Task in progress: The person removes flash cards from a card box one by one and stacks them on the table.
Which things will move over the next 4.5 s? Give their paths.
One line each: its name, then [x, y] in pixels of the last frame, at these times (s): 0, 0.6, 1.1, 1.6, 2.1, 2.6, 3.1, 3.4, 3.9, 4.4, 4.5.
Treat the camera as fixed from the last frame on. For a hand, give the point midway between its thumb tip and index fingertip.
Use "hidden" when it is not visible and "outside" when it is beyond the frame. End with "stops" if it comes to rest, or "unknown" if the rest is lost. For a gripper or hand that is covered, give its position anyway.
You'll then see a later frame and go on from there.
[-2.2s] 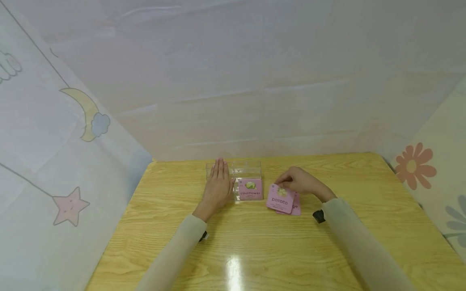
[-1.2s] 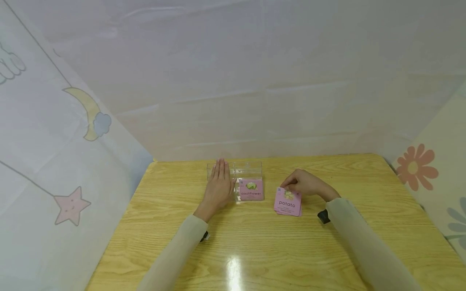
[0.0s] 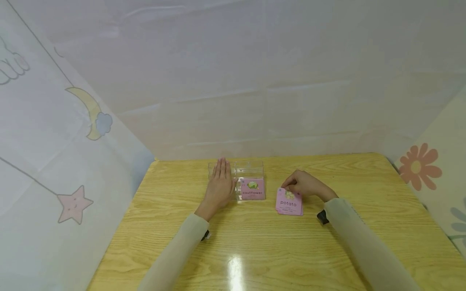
right hand: [291, 189] [289, 188] [290, 186] [286, 183] [280, 173] [271, 173] [262, 174] [259, 175] [256, 178] [252, 181] [252, 182]

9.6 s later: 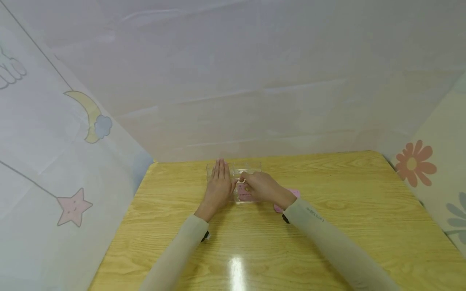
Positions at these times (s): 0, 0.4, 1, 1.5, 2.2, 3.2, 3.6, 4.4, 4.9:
pink cauliflower flash card: [246, 192] [246, 192] [246, 192] [249, 186] [254, 186] [272, 190] [277, 191] [286, 196] [287, 198]
right hand: [248, 186] [249, 187] [249, 184] [249, 179] [256, 176] [274, 178] [279, 178] [287, 184] [287, 186]

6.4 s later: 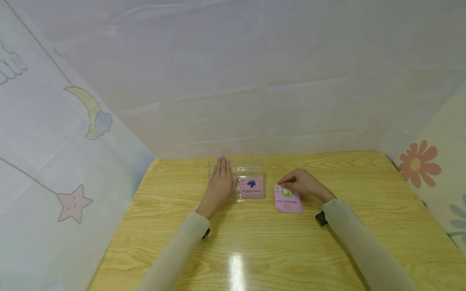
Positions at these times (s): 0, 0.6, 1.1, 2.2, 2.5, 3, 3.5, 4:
right hand: [287, 186] [286, 182] [283, 179] [271, 177] [268, 178] [263, 178] [257, 180] [255, 181]

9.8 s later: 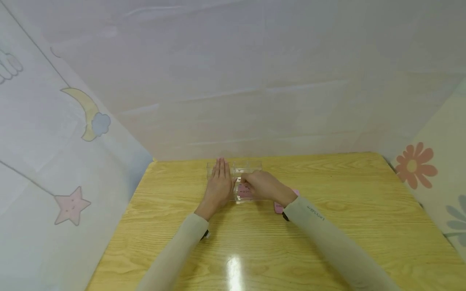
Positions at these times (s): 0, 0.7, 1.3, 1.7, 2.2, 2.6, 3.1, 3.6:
pink eggplant flash card: [246, 190] [249, 188] [249, 187] [250, 185] [255, 187] [262, 188] [270, 191] [279, 194]
right hand: [249, 187] [248, 181] [249, 178] [250, 177] [255, 177] [263, 178] [272, 179] [280, 182]

